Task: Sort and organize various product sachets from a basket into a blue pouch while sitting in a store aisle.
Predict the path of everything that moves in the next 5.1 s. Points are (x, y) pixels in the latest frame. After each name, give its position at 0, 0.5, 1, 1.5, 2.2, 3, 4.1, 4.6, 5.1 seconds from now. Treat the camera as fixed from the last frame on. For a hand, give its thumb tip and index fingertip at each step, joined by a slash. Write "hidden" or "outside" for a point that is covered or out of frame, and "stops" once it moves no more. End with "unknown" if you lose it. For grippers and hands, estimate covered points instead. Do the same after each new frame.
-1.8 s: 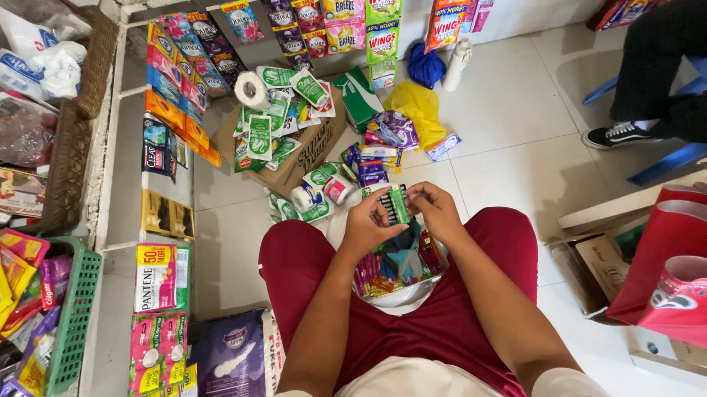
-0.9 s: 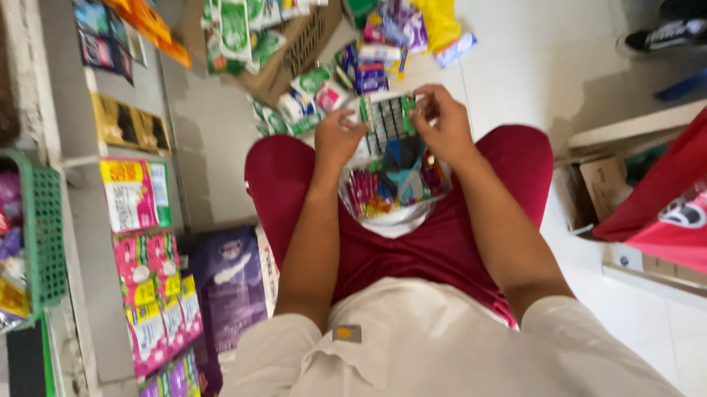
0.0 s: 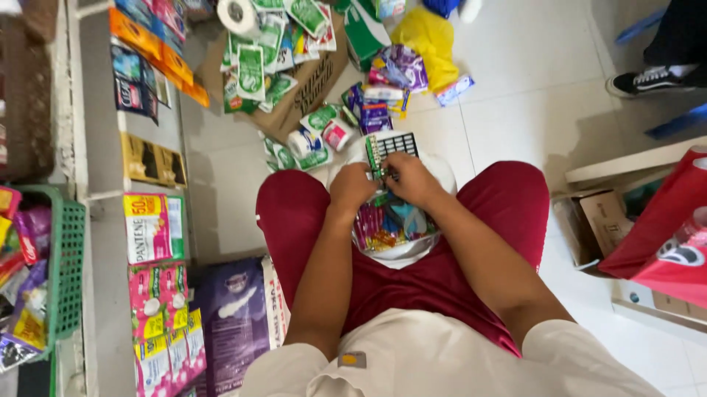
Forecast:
green and black grid lighter tray: (393, 156) (395, 169) (399, 171) (402, 172) (403, 173) (402, 173) (412, 180) stops
blue and dark grey cloth: (404, 217) (404, 217) (404, 217) (404, 217) (404, 217) (404, 217) (423, 227) (451, 236) (452, 233)
left hand: (378, 185)/(370, 174) (379, 193)/(370, 185) (381, 193)/(370, 186) (380, 189)/(370, 184) (376, 184)/(371, 185) (373, 184)/(370, 181) (397, 200)/(397, 188) (392, 218)/(395, 214) (404, 220)/(395, 212)
right hand: (388, 181)/(386, 169) (386, 189)/(382, 179) (387, 189)/(384, 180) (386, 190)/(385, 180) (386, 188)/(385, 179) (385, 188)/(385, 179) (414, 200)/(417, 195) (439, 191)/(435, 189) (446, 187)/(441, 185)

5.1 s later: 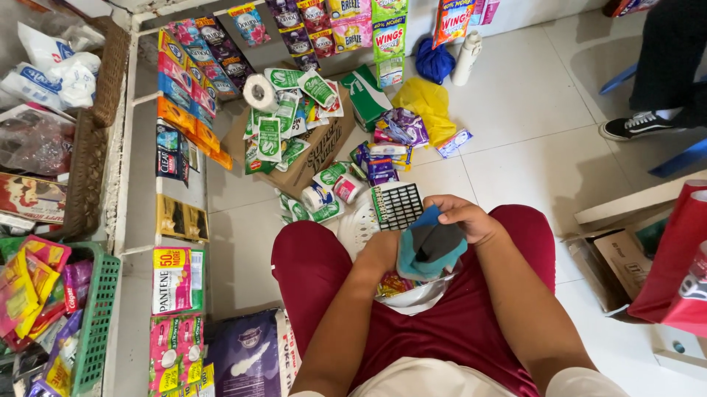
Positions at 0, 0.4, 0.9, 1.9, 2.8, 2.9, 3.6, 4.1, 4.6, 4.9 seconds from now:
blue and dark grey cloth: (431, 247) (431, 242) (468, 207) (464, 199) (466, 196) (466, 198) (421, 208) (429, 188) (415, 202) (415, 204)
green lighter: hidden hidden (431, 259) (431, 259) (399, 199) (364, 176) (404, 191) (394, 188) (404, 204) (405, 204)
left hand: (407, 251)/(399, 244) (407, 250)/(399, 247) (393, 211)/(386, 199) (425, 260)/(424, 242) (397, 212)/(389, 202) (367, 185)/(361, 183) (405, 203)/(398, 194) (395, 198)/(388, 191) (414, 212)/(405, 193) (418, 219)/(405, 192)
right hand: (442, 218)/(438, 216) (446, 215)/(440, 212) (479, 188)/(475, 189) (496, 173)/(481, 168) (498, 174)/(487, 169) (498, 174)/(485, 169) (429, 184)/(433, 183) (438, 177)/(441, 174) (410, 200)/(413, 188) (412, 192)/(408, 188)

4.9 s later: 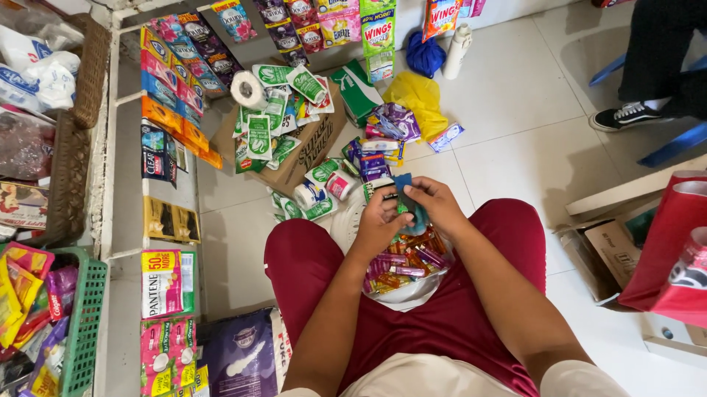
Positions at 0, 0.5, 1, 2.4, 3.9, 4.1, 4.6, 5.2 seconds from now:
blue and dark grey cloth: (410, 202) (412, 207) (415, 220) (415, 222) (400, 213) (400, 212) (406, 202) (399, 215)
green lighter: (400, 202) (402, 203) (405, 203) (406, 205) (393, 190) (394, 189) (406, 182) (403, 187)
left hand: (413, 217)/(400, 190) (419, 230)/(400, 180) (418, 235)/(402, 185) (416, 236)/(406, 190) (403, 215)/(383, 175) (403, 216)/(384, 175) (409, 218)/(399, 178) (401, 214)/(395, 185)
right hand: (406, 190)/(402, 186) (406, 195)/(409, 202) (402, 220)/(403, 205) (401, 205)/(407, 211) (396, 206)/(396, 199) (398, 205)/(397, 199) (405, 193)/(406, 189) (396, 210)/(399, 198)

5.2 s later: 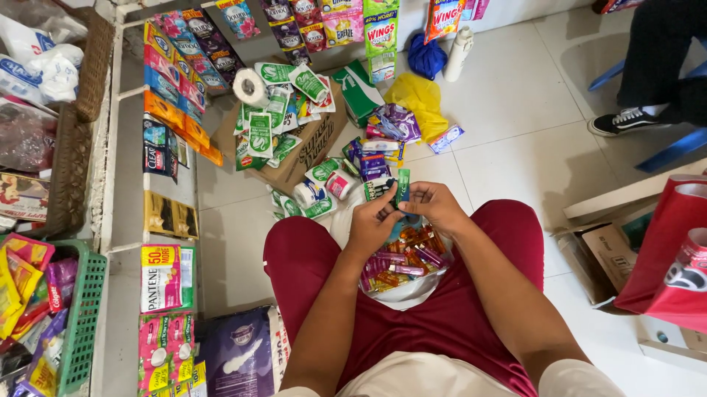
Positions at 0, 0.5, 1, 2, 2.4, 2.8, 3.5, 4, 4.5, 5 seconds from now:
blue and dark grey cloth: (399, 214) (418, 218) (423, 217) (420, 211) (418, 220) (414, 196) (398, 199) (406, 202) stops
green lighter: (403, 186) (409, 189) (413, 189) (411, 187) (409, 192) (394, 186) (389, 182) (397, 189) (396, 189) (399, 195)
left hand: (401, 213)/(395, 184) (412, 217)/(405, 189) (415, 214)/(407, 194) (414, 210)/(406, 195) (415, 217)/(407, 196) (403, 207)/(389, 191) (388, 203)/(385, 189) (397, 212)/(392, 194) stops
right hand: (395, 209)/(399, 197) (404, 191)/(406, 200) (412, 185)/(413, 201) (410, 188)/(414, 192) (403, 199)/(415, 202) (416, 184)/(419, 185) (394, 215)/(388, 196) (397, 217)/(397, 194) (397, 213)/(400, 200) (399, 220)/(402, 186)

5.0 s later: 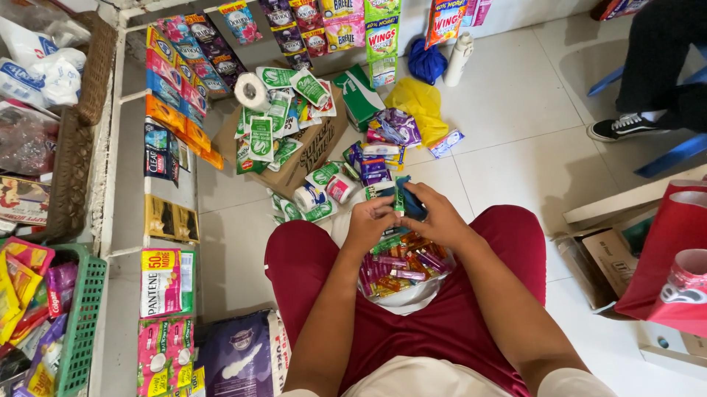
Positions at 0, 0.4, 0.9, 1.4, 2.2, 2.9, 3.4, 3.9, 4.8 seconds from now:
right hand: (399, 221)/(403, 187) (399, 223)/(403, 185) (399, 218)/(394, 195) (398, 215)/(402, 203) (399, 213)/(401, 201) (400, 213)/(400, 186) (401, 211)/(401, 183) (400, 213)/(404, 172) (398, 208)/(396, 193)

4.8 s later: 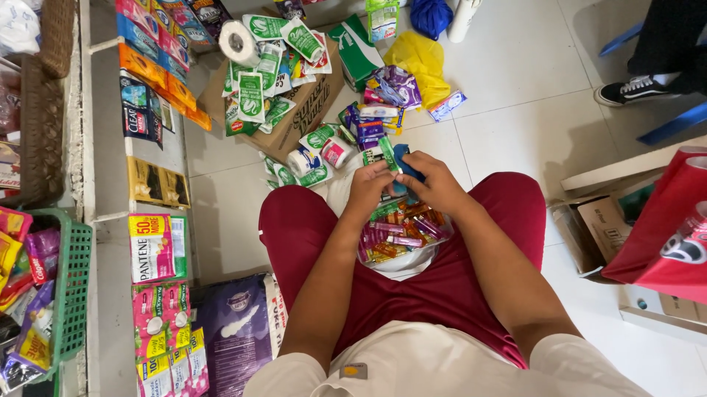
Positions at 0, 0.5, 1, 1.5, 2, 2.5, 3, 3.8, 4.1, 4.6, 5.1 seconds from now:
blue and dark grey cloth: (405, 167) (405, 167) (406, 163) (403, 175) (396, 175) (401, 168) (405, 160) (406, 153) stops
green lighter: (389, 156) (385, 152) (393, 159) (386, 154) (386, 178) (388, 178) (395, 172) (400, 171) (401, 170) (399, 164) (400, 162)
left hand: (395, 175)/(396, 164) (387, 167)/(389, 168) (389, 170)/(391, 171) (383, 168)/(390, 165) (391, 187)/(386, 186) (394, 186)/(390, 175) (399, 186)/(393, 174) (391, 173)/(390, 175) (391, 173)/(390, 173) (391, 175)/(383, 170) (392, 177)/(383, 171)
right hand: (398, 179)/(397, 163) (399, 177)/(397, 173) (394, 188)/(399, 149) (395, 182)/(389, 170) (393, 200)/(384, 167) (401, 194)/(391, 156) (402, 177)/(403, 148) (408, 166)/(413, 154) (407, 168)/(416, 159) (409, 163)/(414, 158) (411, 162)/(416, 150)

